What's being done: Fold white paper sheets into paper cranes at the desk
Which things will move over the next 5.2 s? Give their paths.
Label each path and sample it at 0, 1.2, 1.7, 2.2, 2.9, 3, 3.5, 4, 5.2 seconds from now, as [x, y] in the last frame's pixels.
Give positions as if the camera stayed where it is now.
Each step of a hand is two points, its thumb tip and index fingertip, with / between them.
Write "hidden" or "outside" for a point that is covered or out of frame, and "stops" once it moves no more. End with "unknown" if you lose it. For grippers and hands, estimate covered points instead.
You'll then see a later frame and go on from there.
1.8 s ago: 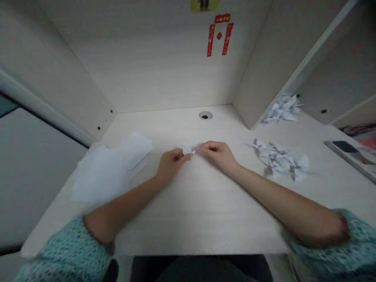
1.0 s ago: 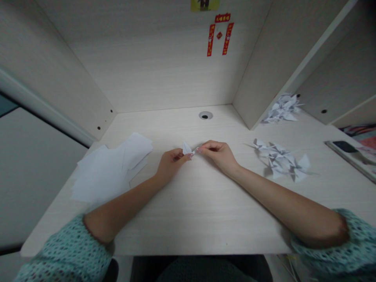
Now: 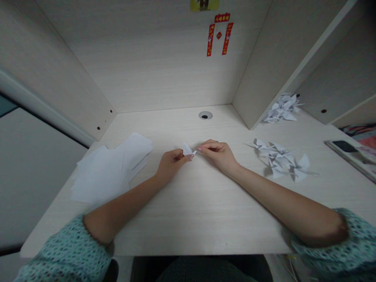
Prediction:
white paper crane: [189, 151] [188, 151] [190, 153] [192, 155] [191, 157] [191, 157] [193, 151] [196, 147] [195, 148]
left hand: [193, 156]/[189, 161] [193, 157]/[188, 163] [195, 158]/[189, 166] [186, 150]/[189, 149] [187, 152]/[188, 154] [186, 152]/[187, 153] [181, 148]/[183, 151] [181, 148]/[181, 150] [189, 152]/[190, 155]
right hand: [198, 150]/[198, 151] [199, 146]/[195, 148] [194, 155]/[193, 153] [193, 155]/[195, 157] [189, 162]/[190, 158] [189, 162]/[191, 161] [192, 156]/[196, 158] stops

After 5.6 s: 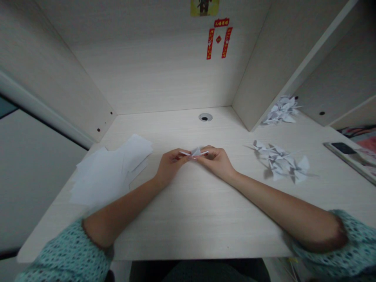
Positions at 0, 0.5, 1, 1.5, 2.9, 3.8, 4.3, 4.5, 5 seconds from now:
left hand: [191, 157]/[191, 157] [188, 155]/[189, 158] [188, 157]/[187, 162] [196, 159]/[189, 155] [191, 157]/[190, 165] [189, 153]/[188, 164] [186, 152]/[186, 164] stops
right hand: [193, 158]/[195, 157] [198, 150]/[195, 150] [198, 156]/[194, 154] [198, 155]/[197, 155] [194, 156]/[196, 163] [195, 153]/[196, 161] stops

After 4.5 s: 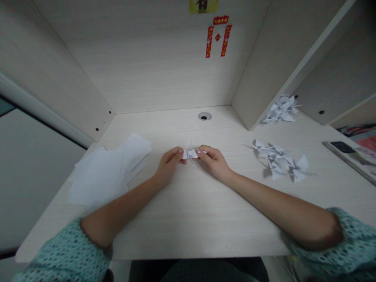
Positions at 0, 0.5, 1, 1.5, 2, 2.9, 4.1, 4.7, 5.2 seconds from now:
white paper crane: [190, 154] [190, 154] [191, 155] [188, 161] [190, 160] [195, 159] [193, 154] [194, 159] [197, 159]
left hand: [183, 150]/[184, 163] [182, 150]/[184, 163] [185, 151]/[185, 165] [187, 151]/[192, 152] [188, 154]/[186, 158] [193, 162]/[193, 165] [188, 153]/[186, 155] [190, 156]/[188, 158] [192, 161]/[190, 161]
right hand: [196, 150]/[197, 159] [196, 151]/[197, 160] [197, 151]/[199, 161] [195, 155]/[196, 164] [196, 154]/[198, 164] [195, 156]/[199, 164] [198, 155]/[191, 144] [199, 155]/[192, 154] [200, 156]/[193, 156]

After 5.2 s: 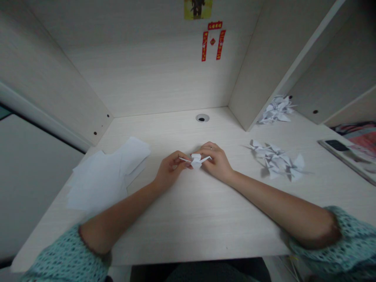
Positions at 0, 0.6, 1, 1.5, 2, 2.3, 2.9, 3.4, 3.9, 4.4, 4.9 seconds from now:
white paper crane: [196, 161] [195, 160] [187, 150] [189, 152] [190, 152] [191, 153] [191, 154] [180, 151] [185, 168] [190, 161] [190, 161]
left hand: [191, 163]/[189, 163] [189, 161]/[188, 162] [182, 153]/[181, 153] [185, 155]/[184, 156] [186, 156]/[184, 157] [185, 155]/[183, 156] [185, 154]/[183, 156] [176, 149]/[177, 152] [187, 161]/[187, 165] [191, 159]/[185, 168] [188, 157]/[183, 168]
right hand: [199, 158]/[192, 158] [197, 158]/[198, 165] [196, 152]/[193, 161] [193, 155]/[191, 162] [191, 157]/[193, 163] [190, 163]/[189, 161] [190, 165]/[190, 166] [204, 145]/[199, 163] [190, 165]/[194, 172] [192, 157]/[196, 167] [194, 157]/[196, 168]

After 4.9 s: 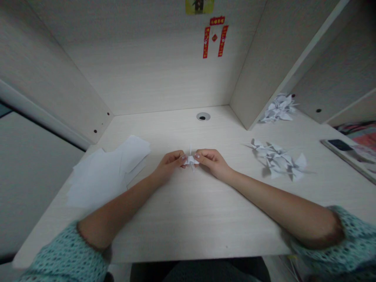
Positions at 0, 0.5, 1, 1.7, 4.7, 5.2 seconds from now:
white paper crane: [190, 160] [187, 147] [187, 151] [188, 152] hidden hidden
left hand: [188, 156]/[183, 166] [184, 149]/[186, 158] [178, 147]/[178, 148] [180, 149]/[180, 151] [185, 154]/[191, 160] [205, 198]/[204, 201]
right hand: [195, 156]/[196, 166] [204, 145]/[201, 144] [197, 148]/[196, 151] [197, 148]/[196, 150] [236, 143]/[229, 134] [143, 161]/[135, 159]

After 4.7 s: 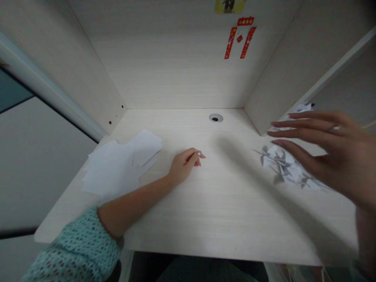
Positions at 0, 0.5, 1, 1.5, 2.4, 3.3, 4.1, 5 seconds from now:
white square paper sheet: [147, 148] [147, 148] [148, 150] [178, 144] [206, 139] [198, 144] [202, 151] [202, 152]
left hand: [200, 153]/[204, 159] [217, 198]/[215, 201] [217, 199]/[214, 199] [215, 187]/[216, 186] [210, 167]/[184, 127] [201, 153]/[185, 140] [199, 151]/[195, 140] [199, 151]/[196, 141]
right hand: [260, 148]/[251, 138] [156, 155]/[147, 152] [153, 157]/[154, 159] [189, 137]/[189, 139] [214, 147]/[218, 141] [208, 156]/[210, 136] [211, 152]/[206, 144] [212, 153]/[206, 145]

